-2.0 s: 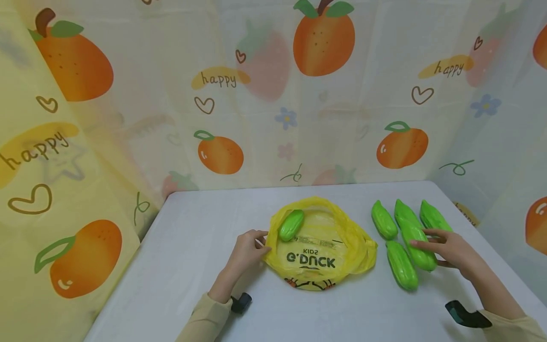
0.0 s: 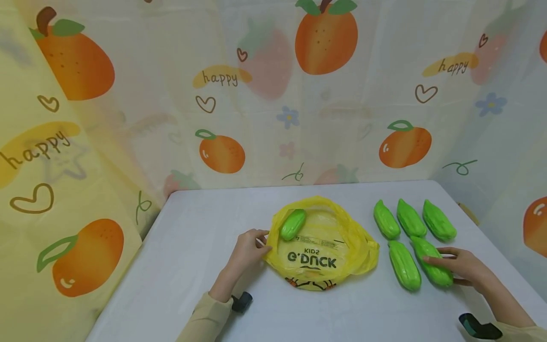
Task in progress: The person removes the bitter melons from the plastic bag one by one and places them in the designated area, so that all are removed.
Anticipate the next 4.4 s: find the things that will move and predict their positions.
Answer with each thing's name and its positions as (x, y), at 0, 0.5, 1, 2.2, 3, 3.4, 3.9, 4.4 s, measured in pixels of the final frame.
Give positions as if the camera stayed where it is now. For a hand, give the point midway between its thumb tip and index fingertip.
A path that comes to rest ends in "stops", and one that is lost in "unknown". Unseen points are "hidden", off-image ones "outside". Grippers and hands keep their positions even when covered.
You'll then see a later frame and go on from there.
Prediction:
right hand: (425, 254) (424, 254) (427, 254) (420, 223) (355, 208) (332, 209) (310, 213) (297, 217)

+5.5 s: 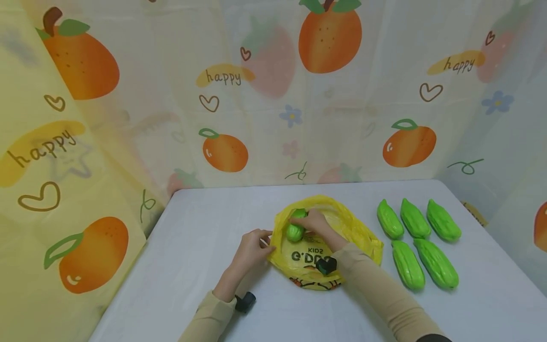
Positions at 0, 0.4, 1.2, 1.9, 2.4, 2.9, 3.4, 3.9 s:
green bitter melon: (297, 226) (297, 226) (301, 228) (307, 230) (311, 232) (317, 231) (328, 229) (345, 229)
right hand: (291, 220) (292, 221) (299, 223) (305, 225) (308, 225) (314, 224) (326, 222) (343, 221)

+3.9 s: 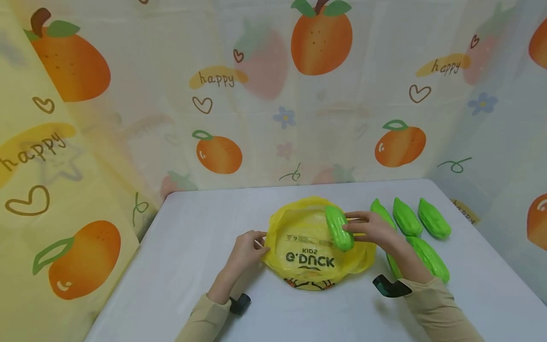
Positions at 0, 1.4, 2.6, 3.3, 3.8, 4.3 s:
green bitter melon: (338, 228) (386, 227) (431, 234) (445, 248) (454, 257) hidden
right hand: (337, 220) (385, 220) (432, 229) unknown

